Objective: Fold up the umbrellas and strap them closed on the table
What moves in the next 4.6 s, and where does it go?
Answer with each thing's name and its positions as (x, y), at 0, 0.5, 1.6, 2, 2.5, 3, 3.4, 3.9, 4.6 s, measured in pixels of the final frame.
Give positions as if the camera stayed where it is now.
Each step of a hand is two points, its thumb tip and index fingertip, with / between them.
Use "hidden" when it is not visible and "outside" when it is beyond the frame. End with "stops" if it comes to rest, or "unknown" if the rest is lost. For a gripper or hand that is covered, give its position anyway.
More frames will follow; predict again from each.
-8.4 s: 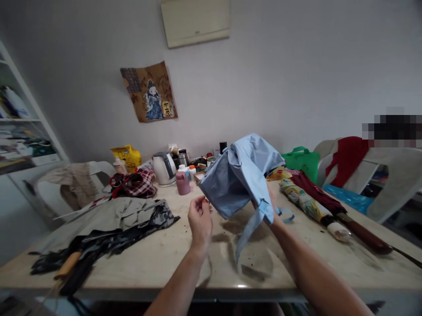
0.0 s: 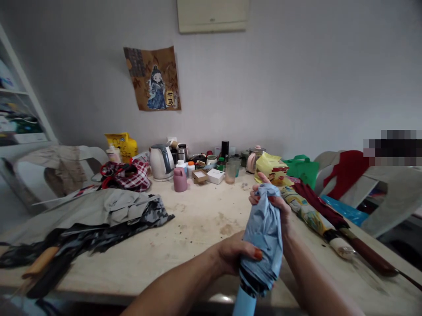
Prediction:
light blue folding umbrella: (262, 244) (252, 232) (239, 225) (241, 223) (252, 231) (231, 209) (222, 206) (218, 202) (232, 198)
left hand: (258, 252)/(270, 249) (261, 251)/(261, 236) (250, 222)/(246, 221) (248, 226)/(248, 218) (250, 243)/(259, 241) (241, 223)/(240, 219) (228, 215)/(230, 213) (227, 212)/(223, 211) (228, 212)/(216, 193)
right hand: (264, 197)/(258, 176) (251, 192)/(260, 178) (257, 189)/(259, 192) (250, 199)/(241, 194) (250, 200)/(245, 196) (239, 214)/(235, 193) (240, 216)/(232, 191) (251, 198)/(255, 210) (231, 205)/(235, 217)

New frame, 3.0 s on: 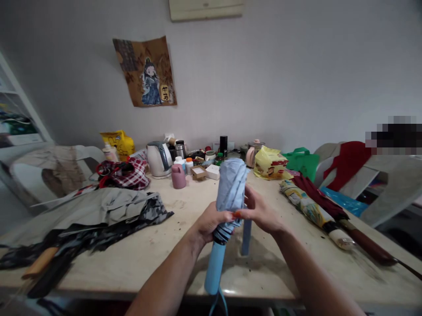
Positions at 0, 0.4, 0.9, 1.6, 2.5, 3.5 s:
light blue folding umbrella: (228, 205) (219, 202) (215, 199) (230, 194) (222, 195) (228, 197)
left hand: (237, 219)/(237, 215) (225, 211)/(227, 209) (223, 208)/(220, 207) (225, 208)/(214, 190) (231, 214)/(223, 193) (221, 200)/(227, 196)
right hand: (236, 210)/(232, 189) (237, 211)/(229, 186) (248, 193)/(253, 205) (228, 201)/(232, 213) (241, 191)/(241, 199) (237, 194)/(241, 204)

